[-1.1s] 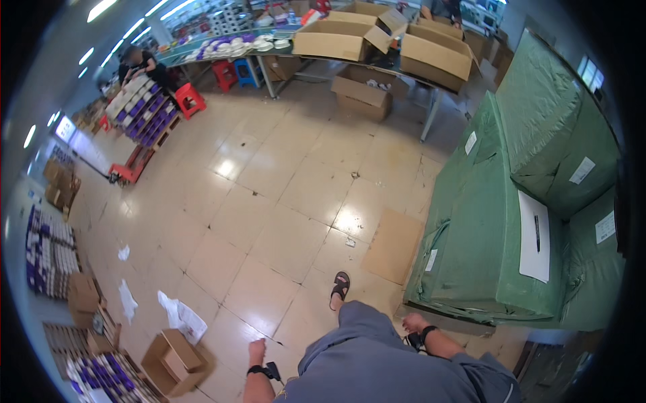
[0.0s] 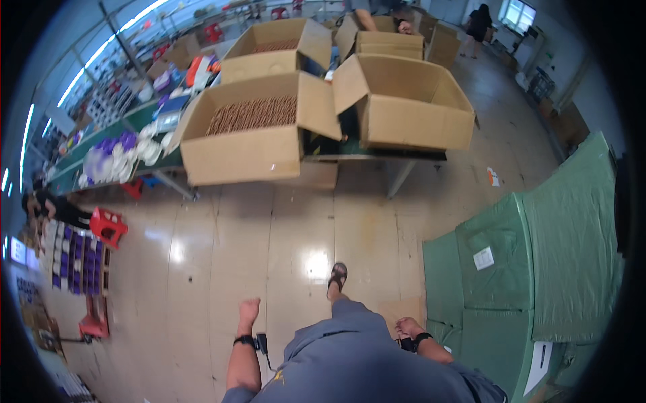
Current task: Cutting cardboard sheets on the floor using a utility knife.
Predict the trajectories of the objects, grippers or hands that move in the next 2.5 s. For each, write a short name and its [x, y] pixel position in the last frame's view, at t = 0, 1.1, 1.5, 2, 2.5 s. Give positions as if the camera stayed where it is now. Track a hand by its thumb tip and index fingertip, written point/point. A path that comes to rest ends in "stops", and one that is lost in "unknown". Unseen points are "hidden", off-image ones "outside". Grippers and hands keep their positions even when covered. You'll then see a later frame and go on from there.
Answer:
left hand: [257, 299]/[257, 304] [331, 229]/[323, 229] [354, 237]/[346, 240] [367, 228]/[359, 230] [380, 149]/[382, 164]

